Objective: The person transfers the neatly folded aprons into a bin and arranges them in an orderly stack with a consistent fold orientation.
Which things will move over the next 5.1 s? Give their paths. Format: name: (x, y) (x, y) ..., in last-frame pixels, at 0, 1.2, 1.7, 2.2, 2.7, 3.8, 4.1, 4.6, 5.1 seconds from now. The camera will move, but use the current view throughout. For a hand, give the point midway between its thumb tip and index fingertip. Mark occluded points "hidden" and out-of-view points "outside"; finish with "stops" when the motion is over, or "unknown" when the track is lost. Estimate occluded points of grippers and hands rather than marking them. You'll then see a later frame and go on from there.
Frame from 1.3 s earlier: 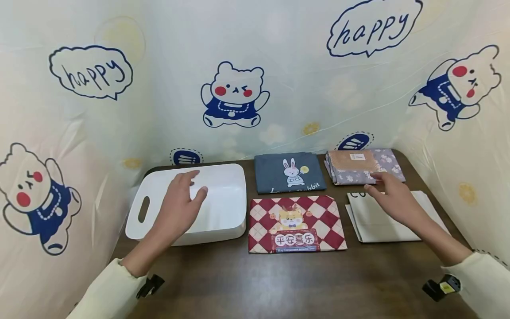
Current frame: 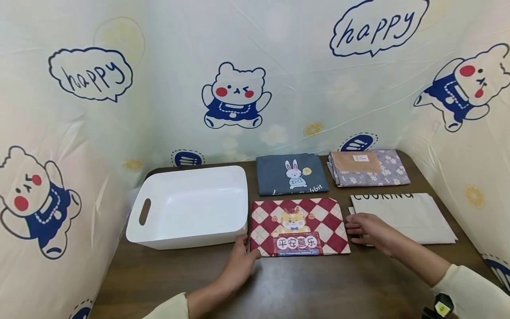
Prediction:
red and cream checkered apron: (299, 227) (307, 241) (311, 239) (313, 236) (317, 230) (315, 221) (312, 216) (303, 211) (296, 209)
left hand: (246, 241) (257, 248) (258, 241) (258, 236) (259, 231) (253, 219) (249, 214) (242, 208) (233, 206)
right hand: (342, 219) (337, 231) (342, 226) (347, 223) (351, 215) (354, 205) (353, 202) (346, 194) (340, 194)

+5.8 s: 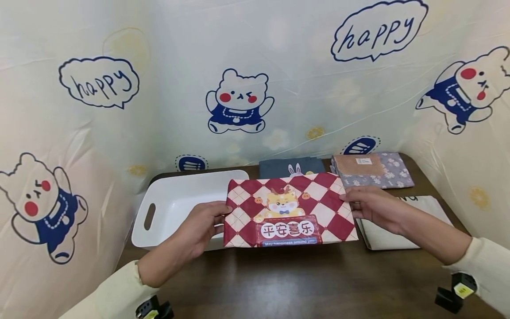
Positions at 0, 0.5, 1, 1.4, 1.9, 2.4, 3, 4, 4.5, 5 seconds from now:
red and cream checkered apron: (288, 209) (281, 212) (271, 210) (262, 211) (251, 207) (242, 206) (228, 206) (208, 203) (199, 203) (192, 203)
left hand: (225, 206) (219, 212) (211, 207) (202, 207) (192, 203) (183, 201) (171, 202) (151, 199) (143, 201) unknown
right hand: (332, 195) (324, 196) (316, 197) (307, 198) (295, 196) (286, 194) (273, 196) (251, 193) (241, 192) (235, 193)

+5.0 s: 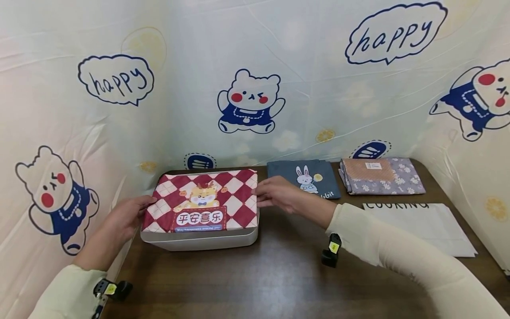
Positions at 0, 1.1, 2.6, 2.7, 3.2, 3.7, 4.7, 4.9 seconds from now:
red and cream checkered apron: (202, 201) (200, 201) (214, 215) stops
right hand: (243, 193) (240, 192) (269, 178) (277, 177) (307, 176) (327, 179) (332, 183) (334, 182)

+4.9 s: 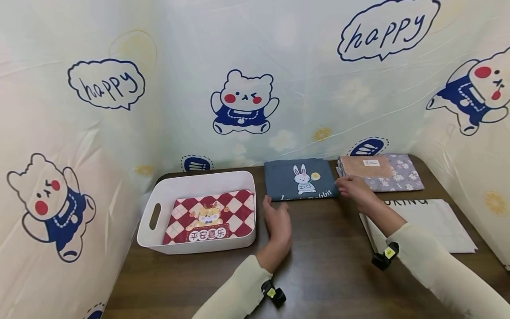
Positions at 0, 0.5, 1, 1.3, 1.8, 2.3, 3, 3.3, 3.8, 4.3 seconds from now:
blue apron with rabbit print: (300, 179) (300, 179) (305, 194) (306, 194) (307, 201) (313, 205) (320, 208) stops
left hand: (268, 201) (264, 197) (275, 214) (270, 208) (276, 217) (274, 212) (281, 211) (278, 210) (281, 211) (275, 205)
right hand: (330, 181) (329, 184) (333, 199) (334, 199) (332, 196) (334, 197) (342, 194) (347, 193) stops

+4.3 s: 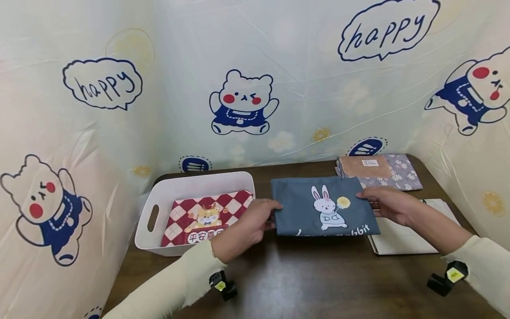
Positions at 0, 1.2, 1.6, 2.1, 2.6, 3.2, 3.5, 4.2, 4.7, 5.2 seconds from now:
blue apron with rabbit print: (323, 206) (298, 210) (295, 210) (292, 210) (285, 210) (272, 208) (265, 207) (250, 206) (240, 204) (226, 203)
left hand: (275, 206) (249, 200) (246, 199) (242, 199) (235, 198) (223, 198) (215, 196) (200, 194) (190, 191) (176, 190)
right hand: (349, 194) (330, 204) (328, 202) (327, 204) (321, 204) (306, 201) (299, 201) (286, 200) (275, 200) (262, 198)

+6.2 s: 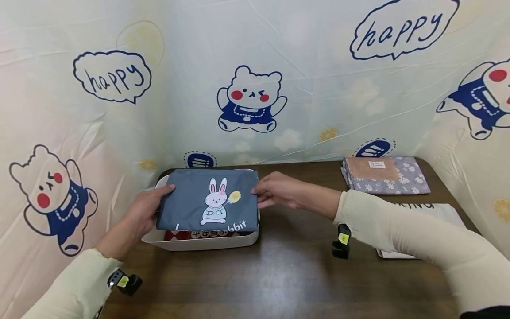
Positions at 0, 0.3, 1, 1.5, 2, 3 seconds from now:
blue apron with rabbit print: (210, 199) (205, 201) (199, 200) (210, 212) stops
left hand: (162, 190) (155, 192) (151, 191) (151, 190) (171, 191) (239, 199)
right hand: (244, 193) (237, 194) (232, 193) (233, 189) (238, 185) (323, 183)

